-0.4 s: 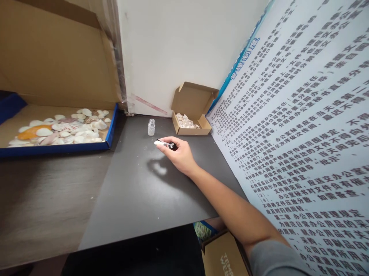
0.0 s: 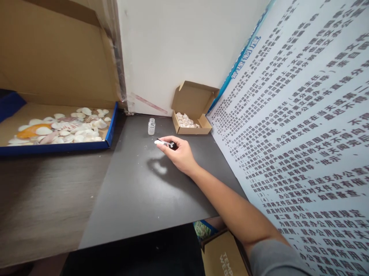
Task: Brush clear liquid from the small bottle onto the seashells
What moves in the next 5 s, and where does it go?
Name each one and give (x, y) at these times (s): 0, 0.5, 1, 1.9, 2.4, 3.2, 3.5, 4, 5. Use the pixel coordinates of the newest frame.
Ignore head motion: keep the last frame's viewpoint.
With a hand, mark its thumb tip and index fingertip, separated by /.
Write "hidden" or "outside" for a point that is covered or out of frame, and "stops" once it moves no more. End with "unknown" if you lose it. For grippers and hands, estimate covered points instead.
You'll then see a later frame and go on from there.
small white seashell: (158, 143) (159, 141) (160, 142) (150, 144) (143, 143) stops
black bottle cap with brush: (171, 146) (172, 144) (173, 144) (163, 146) stops
right hand: (157, 145)/(158, 144) (157, 145)/(158, 143) (157, 145)/(159, 144) (151, 149)/(152, 146) (168, 140)/(164, 143) (162, 143)/(155, 146) (160, 145)/(154, 145) (163, 144)/(153, 145) (166, 142)/(164, 146)

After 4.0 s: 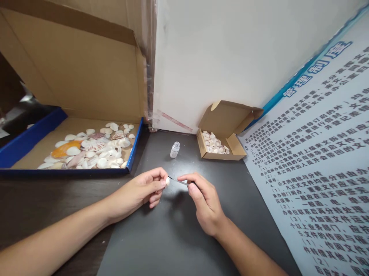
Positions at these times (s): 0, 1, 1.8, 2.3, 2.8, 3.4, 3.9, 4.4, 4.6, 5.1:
right hand: (190, 185)/(178, 183) (193, 182)/(190, 184) (194, 182)/(188, 183) (189, 185)/(187, 185) (190, 188)/(187, 187) (191, 186)/(187, 184) (187, 189)/(186, 185) (192, 186)/(186, 185) (186, 188)/(183, 186) (193, 187)/(188, 188)

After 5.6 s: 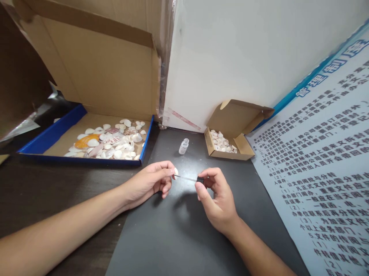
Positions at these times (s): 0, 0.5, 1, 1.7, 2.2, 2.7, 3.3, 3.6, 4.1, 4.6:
small white seashell: (176, 172) (176, 173) (172, 175) (172, 177) (172, 178) (173, 180) (174, 181) stops
left hand: (178, 170)/(174, 177) (178, 171)/(173, 177) (174, 173)/(170, 177) (175, 175)/(171, 178) (174, 176)/(170, 180) (176, 178)/(172, 182) (176, 180)/(172, 184) stops

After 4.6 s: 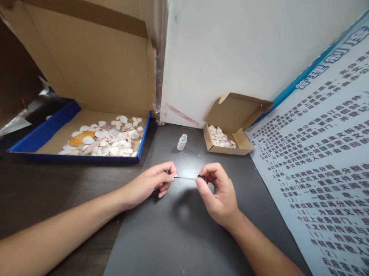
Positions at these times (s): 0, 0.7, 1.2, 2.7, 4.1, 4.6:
small white seashell: (174, 176) (174, 177) (172, 175) (178, 174) (179, 178) (182, 178)
black bottle cap with brush: (200, 178) (201, 175) (200, 174) (190, 176) (187, 180) (189, 179)
left hand: (176, 176)/(171, 180) (176, 175)/(171, 179) (175, 172)/(171, 178) (183, 174)/(178, 177) (181, 177)/(180, 180) (183, 179)/(182, 182)
right hand: (197, 179)/(201, 178) (197, 177)/(202, 177) (198, 174)/(195, 173) (183, 181)/(193, 175) (178, 189)/(175, 174) (179, 186)/(178, 171)

